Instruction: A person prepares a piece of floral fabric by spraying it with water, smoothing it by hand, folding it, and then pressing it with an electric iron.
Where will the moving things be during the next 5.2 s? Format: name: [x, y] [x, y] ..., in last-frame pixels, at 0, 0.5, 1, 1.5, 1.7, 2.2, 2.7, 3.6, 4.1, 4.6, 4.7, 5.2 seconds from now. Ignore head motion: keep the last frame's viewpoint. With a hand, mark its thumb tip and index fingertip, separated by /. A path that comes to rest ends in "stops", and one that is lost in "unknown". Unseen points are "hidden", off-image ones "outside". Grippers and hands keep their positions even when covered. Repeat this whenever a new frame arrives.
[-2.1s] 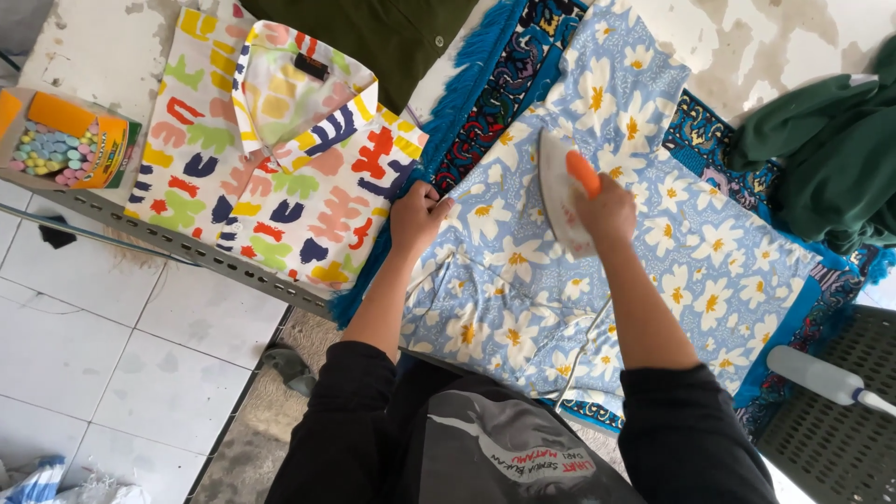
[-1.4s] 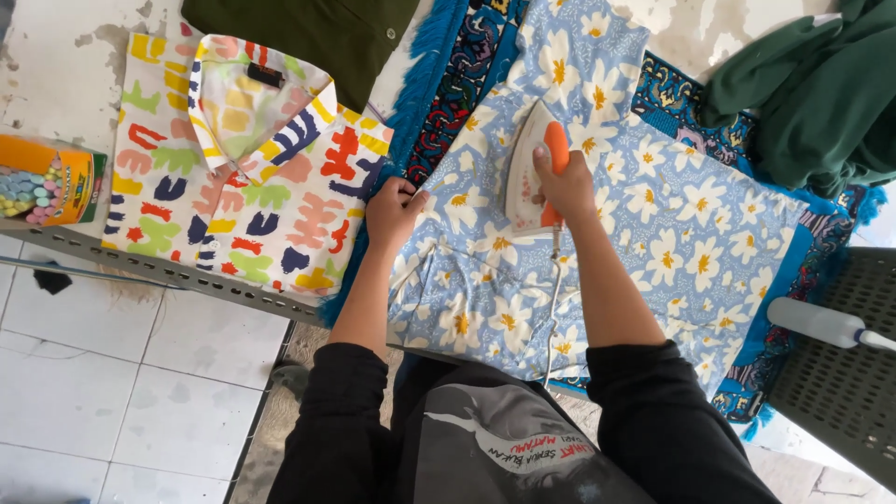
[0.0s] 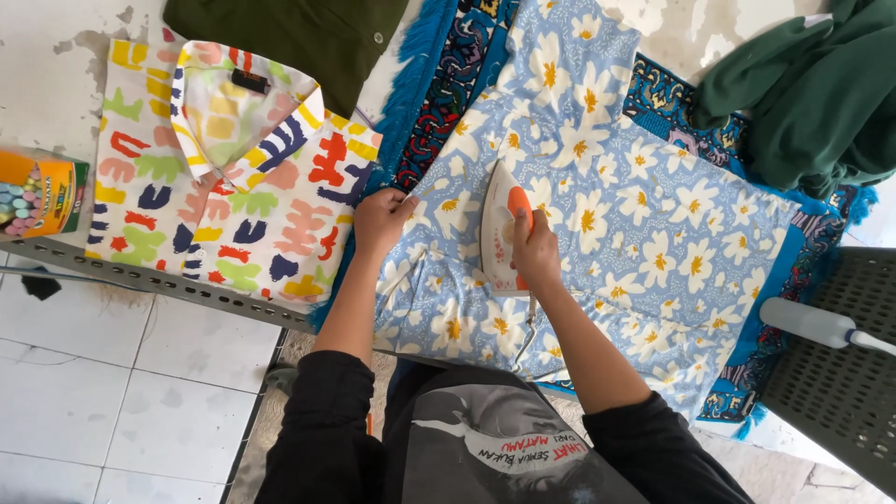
white electric iron with orange handle: [507, 232] [592, 200] [536, 211] [685, 250] [685, 261] [622, 258] [745, 276] [715, 217] [764, 258] [739, 285] [715, 291] [720, 258]
left hand: [413, 199]/[410, 202] [414, 198]/[409, 201] [414, 199]/[409, 201] [413, 195]/[405, 197] [414, 197]/[406, 198] [536, 254]/[532, 221] [536, 253]/[528, 216] stops
right hand: [522, 210]/[518, 232] [612, 180]/[604, 199] [539, 191]/[541, 212] [716, 233]/[701, 249] [715, 247]/[697, 255] [625, 255]/[621, 258] [789, 260]/[771, 264] [730, 191]/[716, 202] [798, 237]/[775, 256] [766, 272]/[745, 276] [725, 273]/[701, 280] [733, 242]/[715, 253]

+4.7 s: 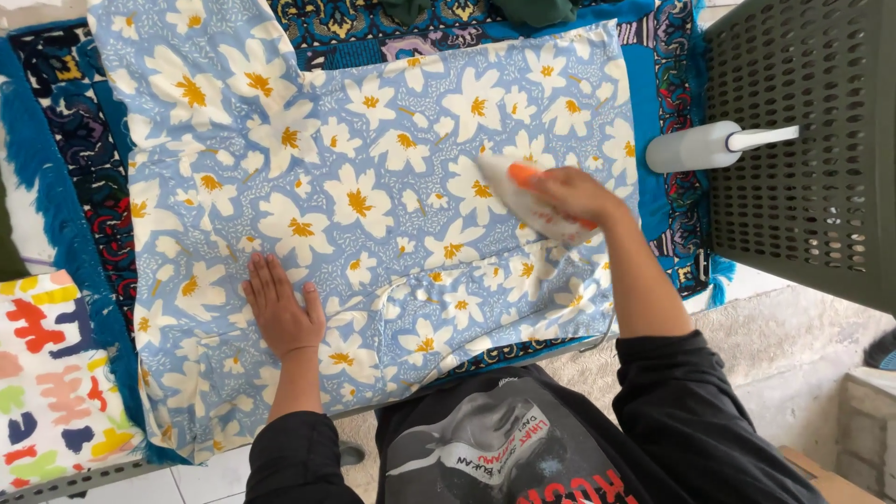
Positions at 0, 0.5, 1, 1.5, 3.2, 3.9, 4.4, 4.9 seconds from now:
white electric iron with orange handle: [539, 197] [514, 162] [571, 130] [356, 168] [431, 93] [311, 126] [305, 137] [294, 134]
right hand: [526, 177]/[529, 190] [506, 140]/[516, 156] [572, 91]/[572, 129] [336, 155]/[369, 170] [421, 155]/[392, 96] [327, 132]/[321, 107] [325, 144]/[320, 123] [314, 139]/[309, 117]

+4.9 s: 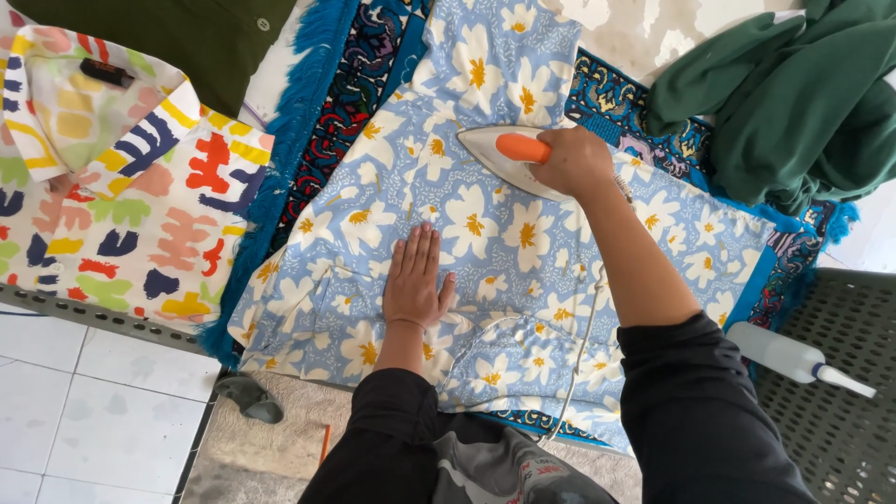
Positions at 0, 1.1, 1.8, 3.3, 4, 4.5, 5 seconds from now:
white electric iron with orange handle: [518, 157] [512, 148] [501, 164] [408, 191] [508, 225] [517, 270] [680, 272]
left hand: [452, 273]/[437, 231] [454, 271]/[438, 231] [453, 273]/[437, 232] [453, 280]/[433, 248] [452, 291]/[434, 259] [446, 291]/[428, 244] [445, 268]/[430, 231]
right hand: [536, 173]/[538, 151] [525, 161]/[532, 138] [516, 181]/[518, 159] [426, 205]/[428, 187] [515, 239]/[521, 219] [529, 288]/[532, 271] [686, 281]/[691, 273]

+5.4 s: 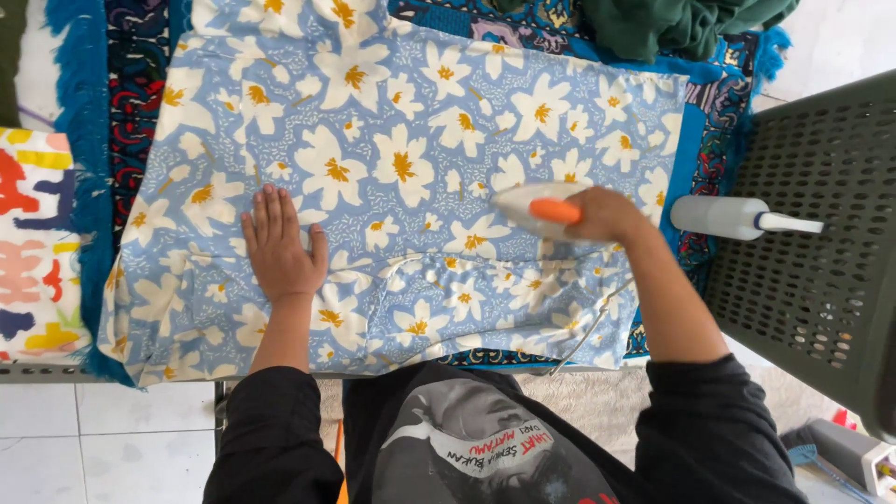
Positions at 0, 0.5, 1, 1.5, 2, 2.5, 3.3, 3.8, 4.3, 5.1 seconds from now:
white electric iron with orange handle: [550, 211] [651, 139] [553, 181] [403, 130] [372, 108] [357, 76] [344, 92] [354, 72] [364, 62] [383, 74]
left hand: [315, 226]/[284, 189] [315, 227]/[284, 192] [301, 227]/[278, 188] [179, 211]/[168, 174] stops
right hand: [569, 232]/[566, 219] [661, 135]/[673, 135] [555, 187]/[555, 177] [398, 134]/[406, 104] [368, 98]/[387, 78] [351, 73]/[375, 59] [336, 86]/[369, 71] [340, 65]/[382, 67] [353, 53]/[395, 55] [379, 72]/[411, 55]

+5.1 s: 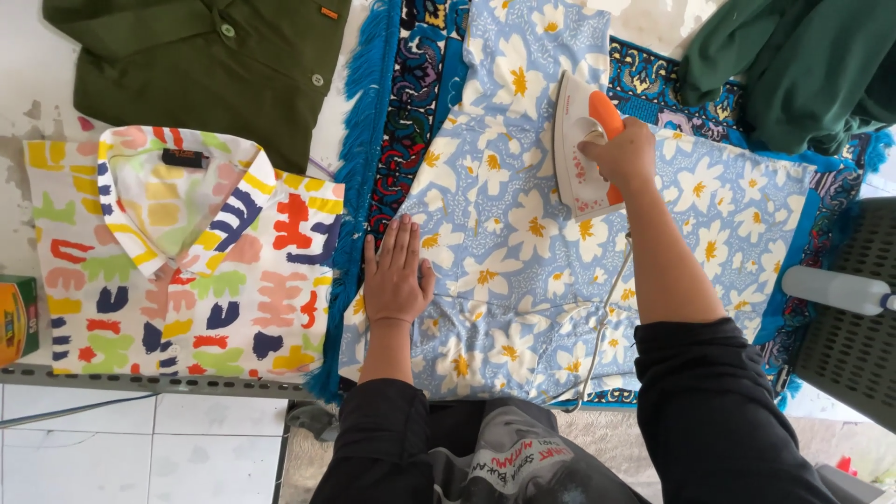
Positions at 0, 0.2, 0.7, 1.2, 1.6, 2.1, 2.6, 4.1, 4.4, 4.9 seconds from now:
white electric iron with orange handle: [587, 146] [587, 145] [588, 141] [587, 143] [588, 145] [578, 168] [554, 185] [554, 194] [597, 134] [580, 143]
right hand: [588, 145]/[615, 133] [584, 145]/[614, 134] [594, 147]/[615, 132] [597, 146]/[616, 141] [596, 146]/[612, 135] [587, 162]/[606, 154] [554, 184]/[580, 172] [568, 190]/[568, 186] [606, 138]/[610, 131] [593, 140]/[599, 137]

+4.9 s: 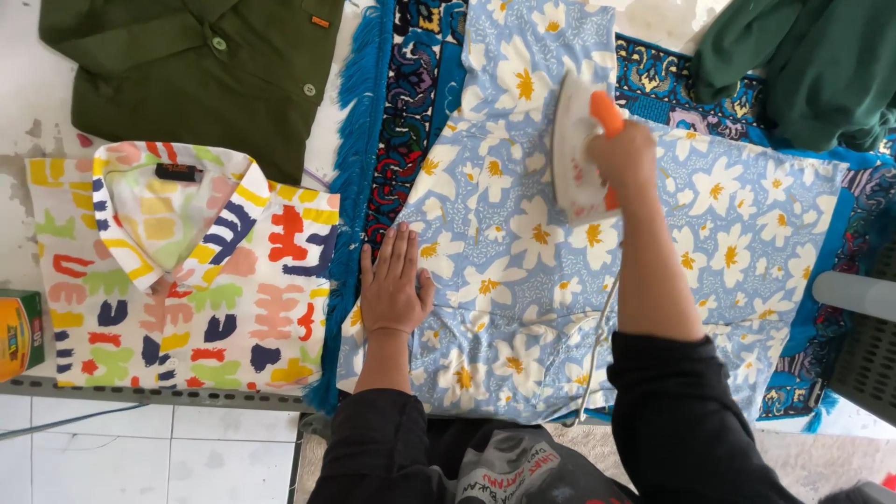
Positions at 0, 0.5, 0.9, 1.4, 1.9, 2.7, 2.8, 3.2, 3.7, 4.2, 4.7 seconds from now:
white electric iron with orange handle: [585, 148] [580, 157] [549, 197] [545, 202] [545, 190] [601, 111] [591, 125] [539, 269] [747, 280] [822, 403] [865, 423]
left hand: [423, 266]/[416, 228] [424, 267]/[417, 230] [424, 268]/[417, 229] [424, 269]/[418, 231] [425, 268]/[418, 231] [425, 269]/[419, 230] [426, 269]/[419, 230] [427, 275]/[420, 236] [451, 270]/[410, 228] [669, 420]/[680, 385] [623, 425]/[630, 409]
right hand: [599, 145]/[606, 141] [592, 155]/[602, 149] [558, 193]/[573, 182] [554, 197]/[560, 184] [553, 191]/[562, 178] [611, 114]/[621, 99] [599, 129]/[602, 123] [551, 280]/[562, 261] [769, 286]/[764, 290] [831, 416]/[837, 412] [859, 428]/[877, 432]

